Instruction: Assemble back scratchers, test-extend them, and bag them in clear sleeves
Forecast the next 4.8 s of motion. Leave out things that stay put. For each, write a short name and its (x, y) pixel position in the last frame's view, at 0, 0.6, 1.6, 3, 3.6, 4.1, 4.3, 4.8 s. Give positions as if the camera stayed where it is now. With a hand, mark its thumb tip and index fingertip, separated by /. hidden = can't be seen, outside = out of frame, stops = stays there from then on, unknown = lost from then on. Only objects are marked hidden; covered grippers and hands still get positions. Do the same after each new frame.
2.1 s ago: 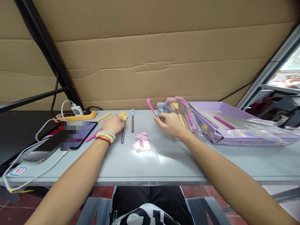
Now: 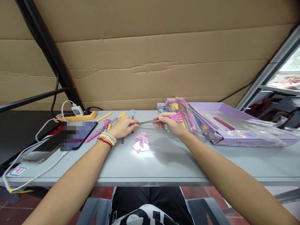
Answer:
left hand: (138, 125)/(139, 126) (137, 123)/(138, 123) (138, 125)/(131, 130) (137, 125)/(130, 131) (136, 125)/(130, 129) (131, 127)/(130, 129) stops
right hand: (158, 118)/(154, 120) (160, 114)/(156, 117) (158, 117)/(154, 121) (156, 119)/(156, 127) (158, 118)/(157, 126) (155, 121)/(155, 130) stops

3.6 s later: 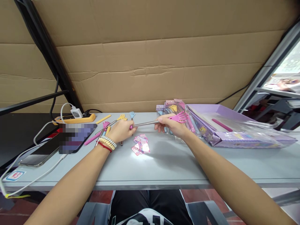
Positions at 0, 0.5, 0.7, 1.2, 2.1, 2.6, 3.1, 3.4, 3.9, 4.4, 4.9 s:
pink telescopic back scratcher: (161, 121) (159, 124) (159, 123) (158, 122) (190, 113) (189, 111) (163, 117) (165, 118) (172, 119) (166, 121) (166, 123)
pink handle grip: (130, 128) (129, 128) (130, 127) (130, 127) (162, 142) (167, 144) (161, 143) (162, 144) (165, 143) stops
left hand: (135, 128)/(130, 131) (131, 129)/(129, 131) (132, 128)/(129, 131) (132, 128)/(129, 130) (165, 152)/(163, 146) (167, 155)/(160, 152) (164, 156)/(159, 153) (164, 156)/(160, 155) stops
right hand: (157, 120)/(156, 128) (154, 123)/(155, 133) (156, 121)/(155, 131) (155, 121)/(155, 131) (230, 84)/(199, 104) (203, 83)/(193, 100) (164, 104)/(162, 116) (165, 108)/(164, 120) (181, 96)/(172, 115) (169, 104)/(166, 122) (170, 107)/(168, 124)

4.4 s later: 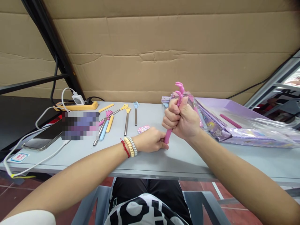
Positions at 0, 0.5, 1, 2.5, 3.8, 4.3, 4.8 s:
pink telescopic back scratcher: (175, 112) (175, 115) (176, 111) (182, 116) (177, 114) (167, 105) (165, 108)
pink handle grip: (168, 136) (168, 138) (169, 136) (170, 138) (169, 136) (159, 122) (152, 114)
left hand: (168, 148)/(164, 147) (169, 148)/(164, 147) (168, 147)/(165, 148) (169, 148)/(166, 150) (168, 147)/(167, 148) (163, 128)/(159, 129) (153, 115)/(152, 118)
right hand: (185, 92)/(176, 113) (186, 95)/(178, 115) (183, 97)/(173, 111) (200, 79)/(189, 107) (187, 88)/(179, 106) (168, 103)/(167, 102) (169, 102)/(167, 104)

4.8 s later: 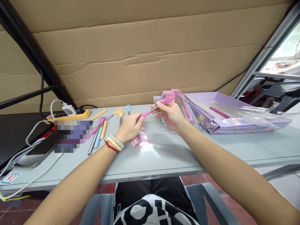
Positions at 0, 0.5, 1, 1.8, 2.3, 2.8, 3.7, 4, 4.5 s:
pink telescopic back scratcher: (155, 109) (147, 111) (144, 120) (143, 124) (144, 124) (143, 125) (134, 113) (127, 112) (116, 110)
pink handle grip: (143, 116) (136, 117) (134, 122) (132, 123) (133, 123) (126, 125) (122, 119) (116, 118) (108, 117)
left hand: (144, 117)/(145, 120) (140, 117)/(141, 118) (136, 122)/(137, 124) (125, 124)/(124, 127) (128, 124)/(126, 127) (145, 127)/(144, 125) (135, 115)/(132, 122) (130, 111)/(126, 120) (121, 110)/(122, 114)
right hand: (157, 103)/(157, 104) (152, 109)/(152, 112) (149, 122)/(150, 122) (148, 125)/(153, 131) (148, 125)/(153, 131) (147, 126)/(149, 129) (151, 116)/(151, 112) (150, 126)/(150, 125) (150, 127)/(149, 126)

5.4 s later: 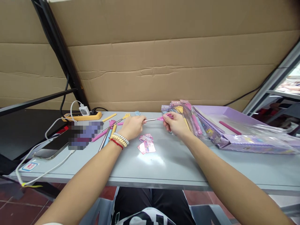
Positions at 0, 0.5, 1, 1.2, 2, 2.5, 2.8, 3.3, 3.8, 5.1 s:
pink telescopic back scratcher: (152, 119) (160, 107) (161, 107) (161, 107) (163, 110) (146, 123) (145, 123) (146, 123) (147, 124) (162, 107)
pink handle grip: (130, 122) (106, 112) (96, 109) (96, 110) (108, 115) (126, 126) (125, 126) (126, 126) (127, 127) (97, 109)
left hand: (143, 121)/(144, 123) (119, 111)/(122, 111) (110, 109)/(113, 110) (111, 110)/(113, 110) (122, 114)/(124, 115) (142, 123)/(144, 125) (144, 123)/(145, 126) (147, 123)/(147, 124) (149, 125)/(149, 124) (110, 109)/(112, 110)
right hand: (161, 115)/(163, 118) (210, 101)/(210, 102) (236, 104)/(235, 103) (230, 106)/(233, 102) (218, 107)/(226, 103) (159, 118)/(161, 121) (156, 120)/(157, 123) (158, 120)/(160, 126) (158, 121)/(157, 122) (237, 100)/(226, 105)

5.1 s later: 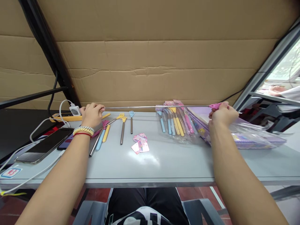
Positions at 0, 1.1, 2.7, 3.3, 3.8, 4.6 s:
pink telescopic back scratcher: (156, 107) (153, 113) (156, 112) (145, 120) (140, 124) (143, 124)
pink handle grip: (89, 109) (91, 113) (89, 117) (120, 124) (121, 126) (124, 127)
left hand: (104, 108)/(106, 110) (105, 113)/(103, 112) (108, 116)/(106, 119) (142, 121)/(137, 126) (143, 124)/(139, 127) (143, 125)/(142, 126)
right hand: (224, 100)/(215, 106) (218, 106)/(216, 108) (229, 104)/(224, 108) (158, 114)/(160, 121) (150, 120)/(154, 125) (155, 119)/(160, 129)

